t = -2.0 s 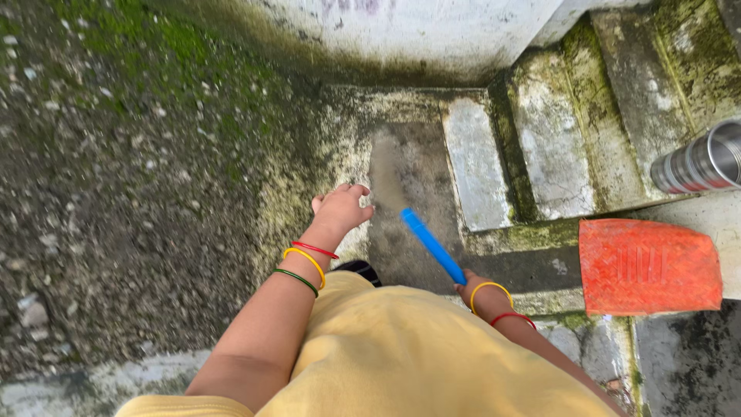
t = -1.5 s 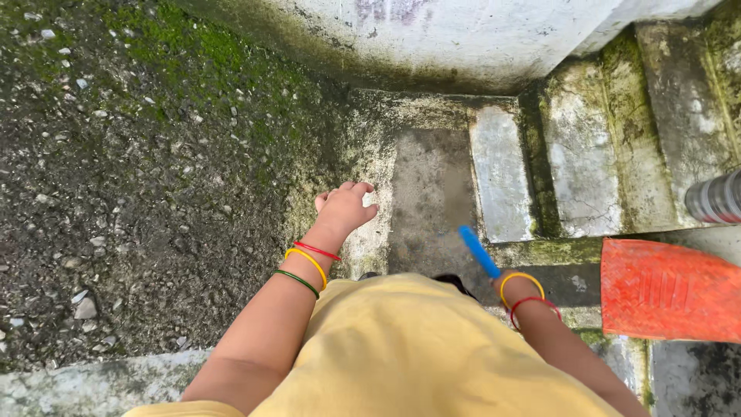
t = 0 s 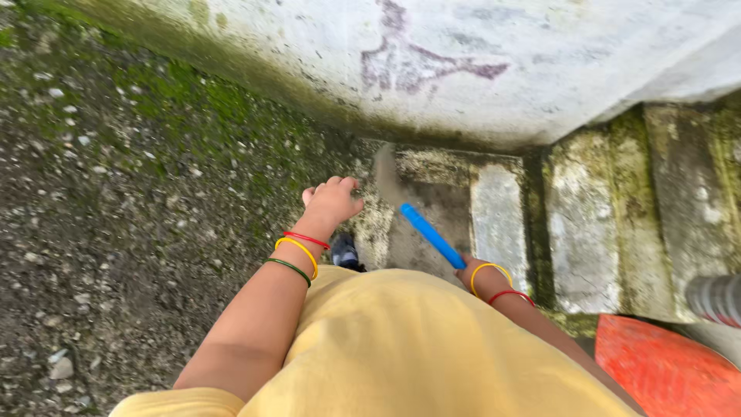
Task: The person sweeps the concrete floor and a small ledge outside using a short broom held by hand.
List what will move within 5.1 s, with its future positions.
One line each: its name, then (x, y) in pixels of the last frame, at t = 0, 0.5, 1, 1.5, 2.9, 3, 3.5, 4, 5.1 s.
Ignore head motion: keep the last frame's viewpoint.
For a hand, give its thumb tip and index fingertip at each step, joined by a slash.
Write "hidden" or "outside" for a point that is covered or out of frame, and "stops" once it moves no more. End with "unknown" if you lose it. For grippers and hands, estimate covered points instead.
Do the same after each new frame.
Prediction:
short grass broom with blue handle: (412, 214) (423, 221) (373, 217) (413, 206) (426, 246) (456, 269) (421, 254) (491, 308) (488, 221)
left hand: (360, 205)/(356, 187) (327, 186)/(326, 171) (343, 201)/(344, 183) (328, 198)/(326, 183) (341, 189)/(343, 176) (343, 191)/(346, 178) (376, 215)/(380, 199) (396, 220)/(397, 203) (438, 137)/(442, 130)
right hand: (455, 271)/(460, 257) (439, 267)/(446, 273) (421, 271)/(426, 262) (430, 259)/(434, 260) (436, 298)/(444, 299) (456, 313)/(462, 325) (446, 314)/(453, 313) (485, 346)/(491, 359) (463, 257)/(465, 269)

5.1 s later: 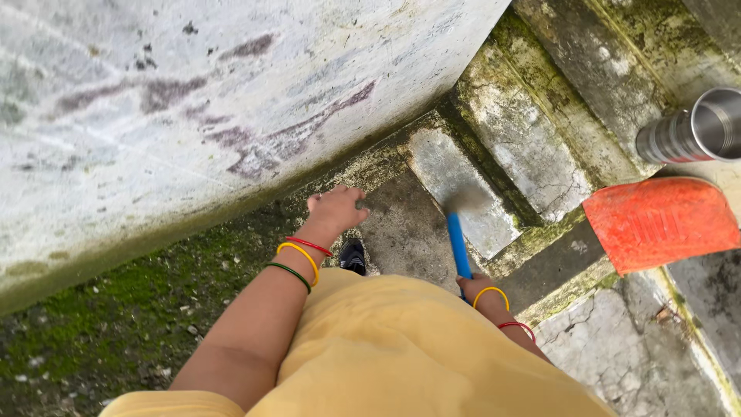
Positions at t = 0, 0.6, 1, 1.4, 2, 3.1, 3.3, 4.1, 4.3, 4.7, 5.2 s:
short grass broom with blue handle: (454, 224) (460, 216) (477, 235) (438, 213) (511, 254) (553, 337) (516, 319) outside outside outside outside
left hand: (365, 214)/(363, 197) (364, 197)/(362, 174) (399, 192)/(404, 169) (425, 226)/(431, 199) (443, 260)/(451, 233) (492, 304)/(501, 278) (503, 310)/(512, 284) (591, 349)/(606, 335) (615, 365)/(629, 355) (615, 416)/(626, 413) outside
right hand: (455, 274)/(463, 279) (471, 262)/(475, 273) (481, 281)/(485, 286) (464, 275)/(467, 273) (498, 300)/(497, 305) (530, 398)/(531, 396) (522, 391)/(521, 387) outside outside outside outside

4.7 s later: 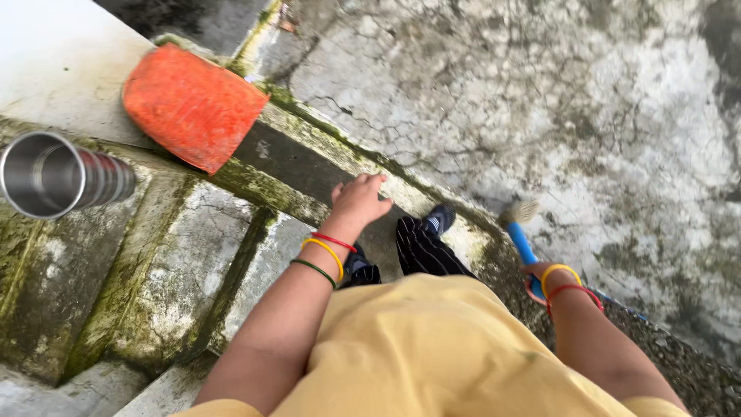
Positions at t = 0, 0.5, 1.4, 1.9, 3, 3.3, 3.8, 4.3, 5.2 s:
short grass broom with blue handle: (516, 233) (459, 155) (492, 160) (517, 121) (635, 163) (662, 198) (689, 97) (737, 243) outside
left hand: (389, 202)/(383, 178) (431, 164)/(423, 141) (443, 100)/(444, 80) (469, 74)/(469, 57) (637, 64)/(642, 51) (677, 49)/(680, 42) outside outside outside
right hand: (518, 271)/(527, 280) (497, 212)/(505, 220) (489, 209)/(495, 217) (523, 205)/(523, 205) (604, 220)/(604, 227) (640, 207)/(636, 216) (671, 155)/(668, 166) (703, 239)/(702, 244) (730, 299)/(727, 303)

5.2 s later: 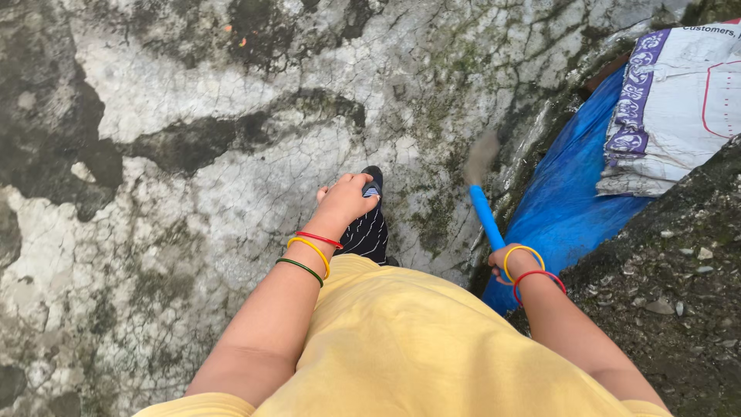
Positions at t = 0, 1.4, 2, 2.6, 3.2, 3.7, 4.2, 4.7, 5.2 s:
short grass broom with blue handle: (478, 197) (461, 84) (587, 10) outside outside outside (515, 14) (435, 49) outside
left hand: (375, 200)/(369, 180) (426, 48)/(416, 38) outside outside outside outside (460, 17)/(438, 14) (420, 57)/(398, 54) (396, 39)/(376, 43)
right hand: (489, 262)/(493, 264) (502, 126)/(507, 132) (591, 66)/(598, 71) outside outside (624, 5)/(621, 4) (563, 32)/(570, 28) (526, 33)/(513, 27) outside

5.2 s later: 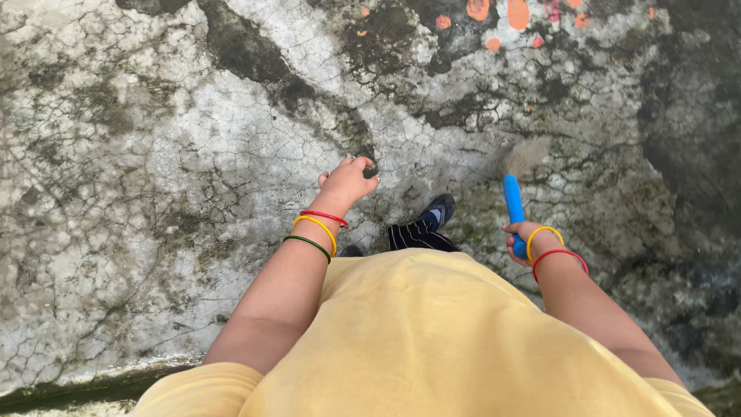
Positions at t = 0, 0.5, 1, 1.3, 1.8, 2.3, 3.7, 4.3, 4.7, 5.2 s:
short grass broom with blue handle: (512, 188) (462, 128) (595, 103) (548, 95) (560, 31) (617, 52) outside outside outside outside
left hand: (376, 183)/(368, 165) (445, 120)/(434, 102) (494, 63)/(488, 46) outside outside outside outside outside outside outside
right hand: (503, 227)/(510, 233) (524, 189)/(522, 179) (580, 159)/(587, 166) (556, 143)/(564, 149) (592, 106)/(596, 106) (616, 92)/(625, 99) outside outside outside outside

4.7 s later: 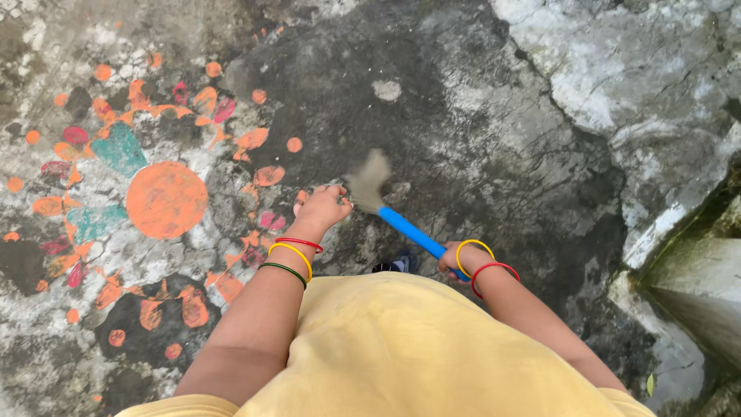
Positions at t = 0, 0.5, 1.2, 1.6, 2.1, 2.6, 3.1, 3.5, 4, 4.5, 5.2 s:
short grass broom with blue handle: (391, 217) (490, 161) (432, 89) (540, 68) (541, 38) outside outside outside outside outside outside
left hand: (348, 207)/(343, 191) (398, 168)/(393, 155) (427, 54)/(421, 46) (474, 23)/(467, 17) outside outside outside outside outside outside outside
right hand: (442, 270)/(442, 262) (495, 240)/(498, 235) (504, 141)/(490, 132) (564, 132)/(562, 130) (587, 70)/(589, 71) (638, 32)/(633, 27) outside outside outside outside outside

